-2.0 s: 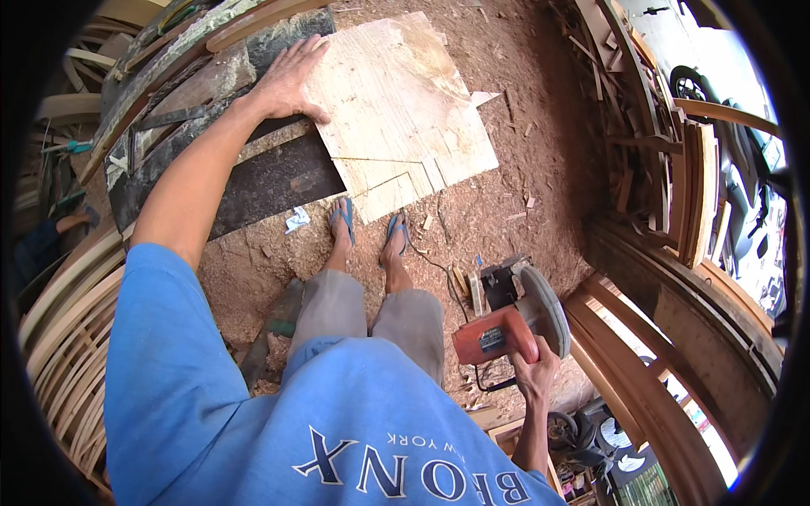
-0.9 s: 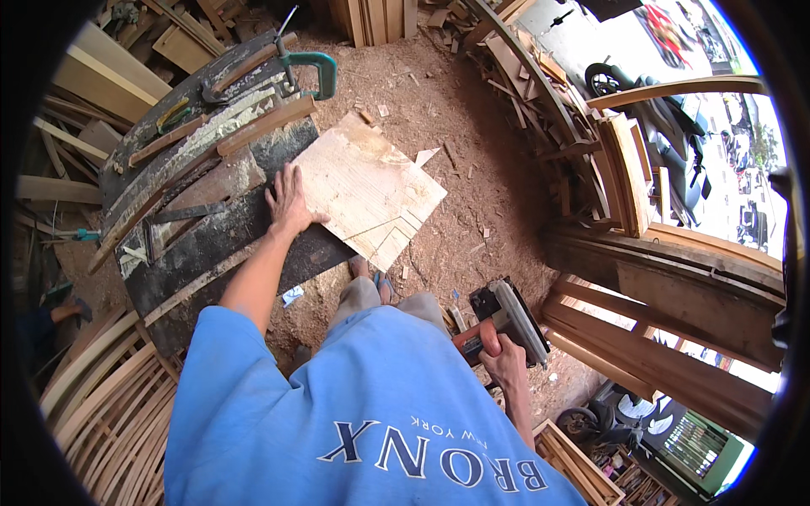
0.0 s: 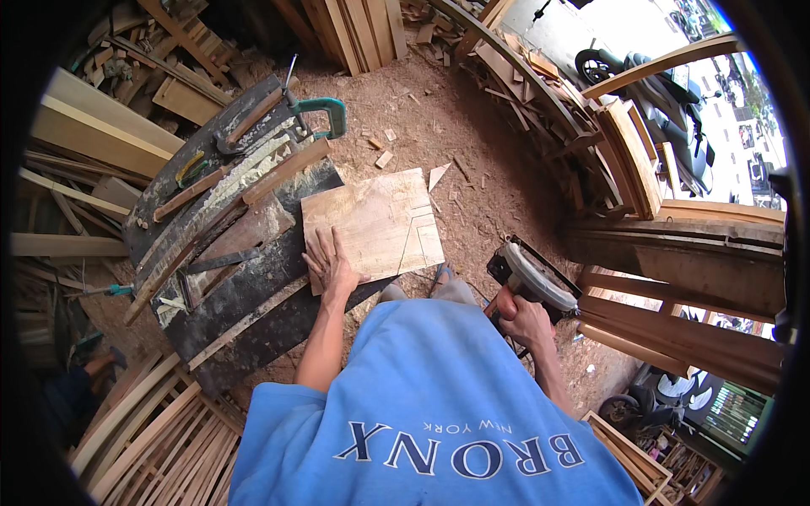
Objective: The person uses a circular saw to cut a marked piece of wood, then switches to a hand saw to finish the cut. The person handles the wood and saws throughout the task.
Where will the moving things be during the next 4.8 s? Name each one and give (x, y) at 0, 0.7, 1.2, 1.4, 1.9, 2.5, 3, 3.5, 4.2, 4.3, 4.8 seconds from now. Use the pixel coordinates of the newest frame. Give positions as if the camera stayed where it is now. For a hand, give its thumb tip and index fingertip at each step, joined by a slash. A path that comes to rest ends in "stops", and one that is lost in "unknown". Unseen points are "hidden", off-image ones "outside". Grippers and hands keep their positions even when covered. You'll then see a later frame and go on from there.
marked wooden board: (372, 229) (379, 231) (390, 261) (391, 263) (384, 265) (358, 264) (346, 259) (346, 320) (333, 316) (333, 320) (331, 331)
red circular saw: (525, 285) (528, 305) (532, 303) (534, 300) (534, 293) (555, 254) (554, 197) (531, 202) (465, 331) (450, 330) (454, 378)
left hand: (367, 278)/(331, 227) (348, 233)/(332, 182) (360, 270)/(337, 230) (357, 273)/(335, 240) (345, 243)/(333, 239) (355, 216)/(353, 208) (391, 287)/(394, 279) (352, 356)/(351, 354) (345, 343)/(343, 342) (344, 345)/(342, 344) (348, 351)/(348, 347)
right hand: (504, 320)/(514, 310) (506, 339)/(517, 331) (510, 333)/(521, 326) (513, 330)/(523, 323) (519, 321)/(528, 315) (558, 271)/(565, 267) (559, 199)/(563, 192) (542, 201)/(541, 190) (531, 336)/(530, 318) (516, 339)/(511, 305) (501, 380)/(489, 372)

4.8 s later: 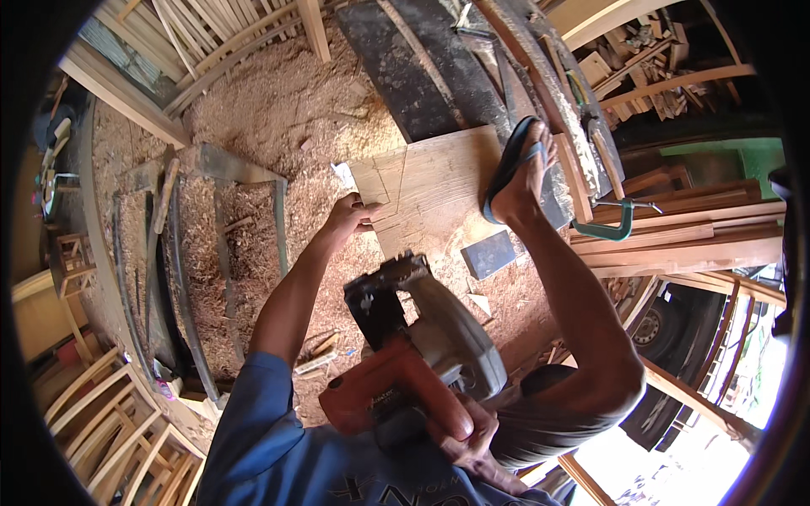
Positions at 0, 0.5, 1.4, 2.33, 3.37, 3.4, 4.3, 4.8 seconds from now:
red circular saw: (414, 358) (411, 336) (401, 322) (400, 319) (395, 313) (395, 312) (388, 294) (386, 287)
left hand: (379, 203)/(373, 202) (340, 354)/(340, 336) (377, 337)/(346, 321) (376, 334)/(347, 320) (372, 326)/(341, 312) (372, 325)/(340, 311) (364, 307)/(336, 294) (362, 299)/(332, 287)
right hand: (430, 421)/(441, 403) (417, 373)/(430, 366) (416, 348)/(430, 342) (416, 345)/(425, 338) (414, 337)/(423, 330) (414, 336)/(423, 329) (405, 317)/(413, 302) (403, 310)/(412, 297)

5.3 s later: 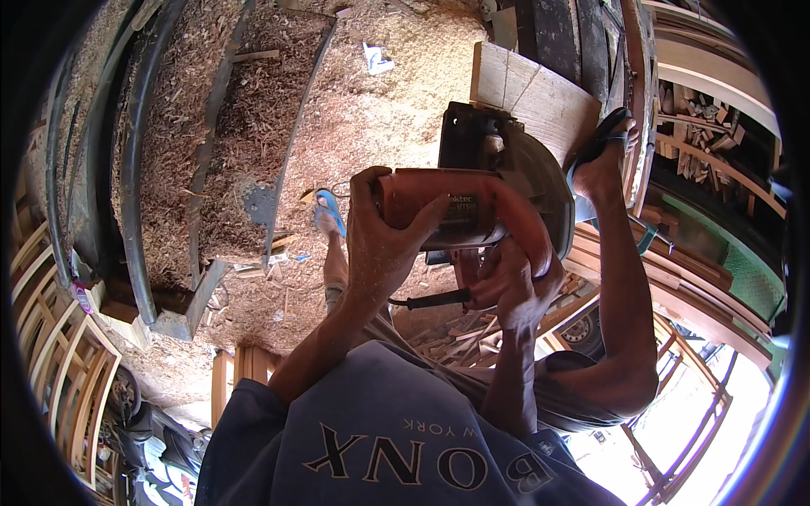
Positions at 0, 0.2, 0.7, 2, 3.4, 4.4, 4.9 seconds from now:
marked wooden board: (537, 111) (537, 111) (537, 111) (537, 111) (537, 111) (537, 111) (524, 127)
red circular saw: (481, 202) (482, 197) (485, 186) (498, 181) (535, 193) (454, 301) (443, 304)
left hand: (436, 203)/(387, 171) (438, 199)/(388, 167) (443, 187)/(389, 159) (560, 57)/(559, 50) (540, 76)/(543, 63) (522, 53)/(519, 37) (484, 139)/(448, 115)
right hand: (507, 243)/(506, 222) (507, 239)/(507, 218) (510, 227)/(509, 206) (490, 220)/(494, 223) (509, 218)/(508, 219) (454, 356)/(463, 342) (436, 348)/(445, 340)

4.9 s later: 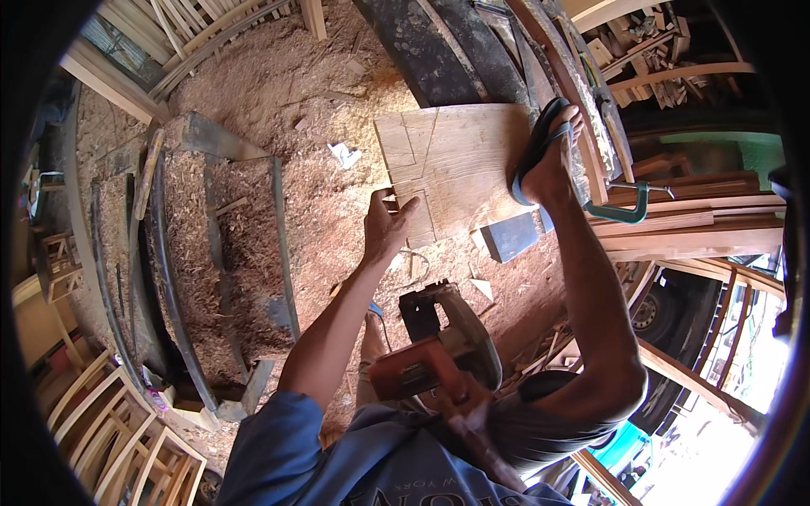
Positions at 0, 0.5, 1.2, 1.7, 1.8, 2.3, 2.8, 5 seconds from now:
marked wooden board: (453, 170) (458, 163) (444, 163) (442, 167) (440, 166) (436, 157) stops
red circular saw: (437, 350) (421, 370) (409, 363) (438, 343) (438, 340) (416, 299) (429, 284) (399, 279)
left hand: (421, 199)/(391, 191) (423, 179)/(393, 160) (394, 164)/(377, 139) (373, 190)/(360, 179) (368, 192)/(359, 182) (319, 256)/(304, 242) (392, 318)/(349, 290) (383, 305)/(341, 275)
right hand: (439, 389)/(448, 380) (419, 406)/(430, 390) (406, 399)/(421, 385) (447, 388)/(457, 373) (443, 384)/(454, 368) (437, 333)/(455, 307) (509, 115)/(541, 82) (452, 247)/(458, 224)

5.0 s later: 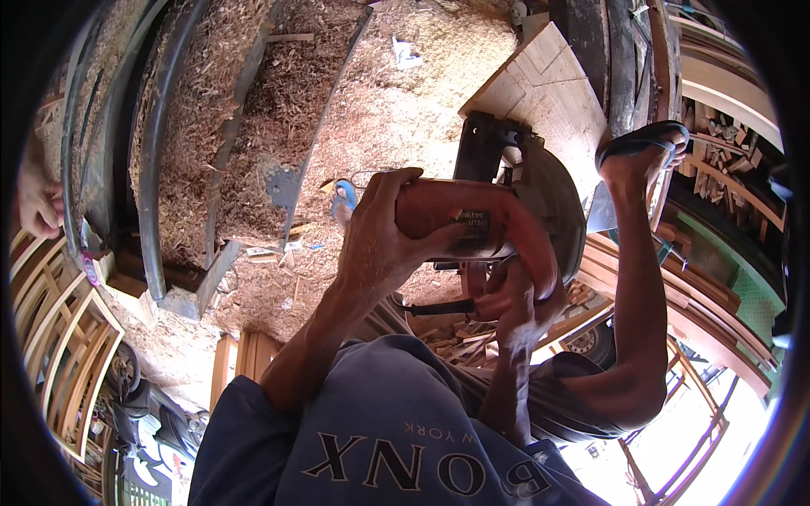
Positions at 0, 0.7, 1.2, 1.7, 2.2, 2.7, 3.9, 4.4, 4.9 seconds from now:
red circular saw: (496, 214) (499, 202) (502, 193) (504, 184) (509, 174) (511, 162) (518, 138) (518, 128) (520, 120)
left hand: (462, 234)/(418, 175) (463, 218)/(419, 158) (465, 208)/(419, 149) (467, 195)/(421, 138) (463, 183)/(422, 126) (464, 169)/(422, 113) (481, 143)/(430, 95) (477, 131)/(431, 83) (487, 124)/(433, 80)
right hand: (577, 214)/(575, 192) (523, 250)/(516, 244) (526, 240)/(521, 232) (528, 228)/(525, 218) (531, 214)/(530, 205) (534, 200)/(531, 192) (544, 177)/(540, 156) (548, 162)/(545, 144) (549, 159)/(548, 141)

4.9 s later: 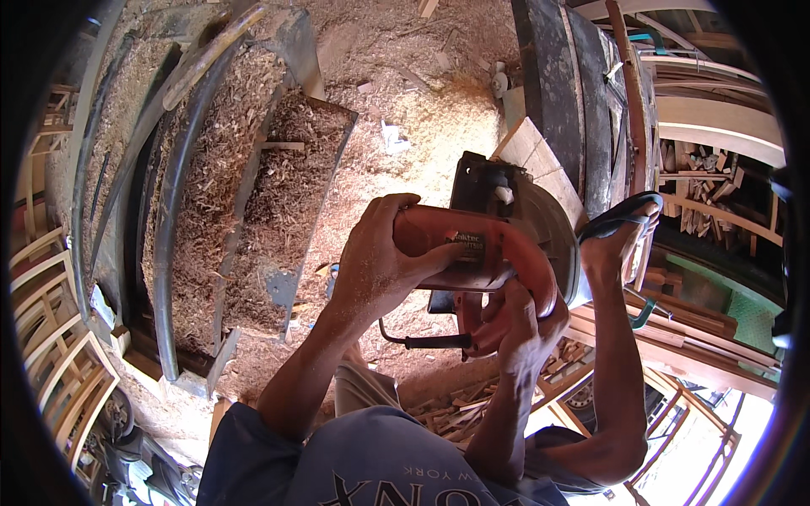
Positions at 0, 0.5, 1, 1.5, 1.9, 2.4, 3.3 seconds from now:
red circular saw: (489, 244) (489, 238) (490, 234) (493, 229) (494, 233) (482, 283) (450, 399)
left hand: (458, 252)/(412, 204) (456, 248)/(411, 199) (458, 242)/(413, 194) (451, 236)/(412, 185) (453, 238)/(412, 190) (439, 291)/(400, 237) (349, 396)/(336, 375)
right hand: (512, 282)/(515, 258) (517, 276)/(514, 255) (516, 272)/(516, 249) (516, 266)/(516, 243) (516, 264)/(516, 245) (498, 317)/(496, 316) (433, 427)/(447, 407)

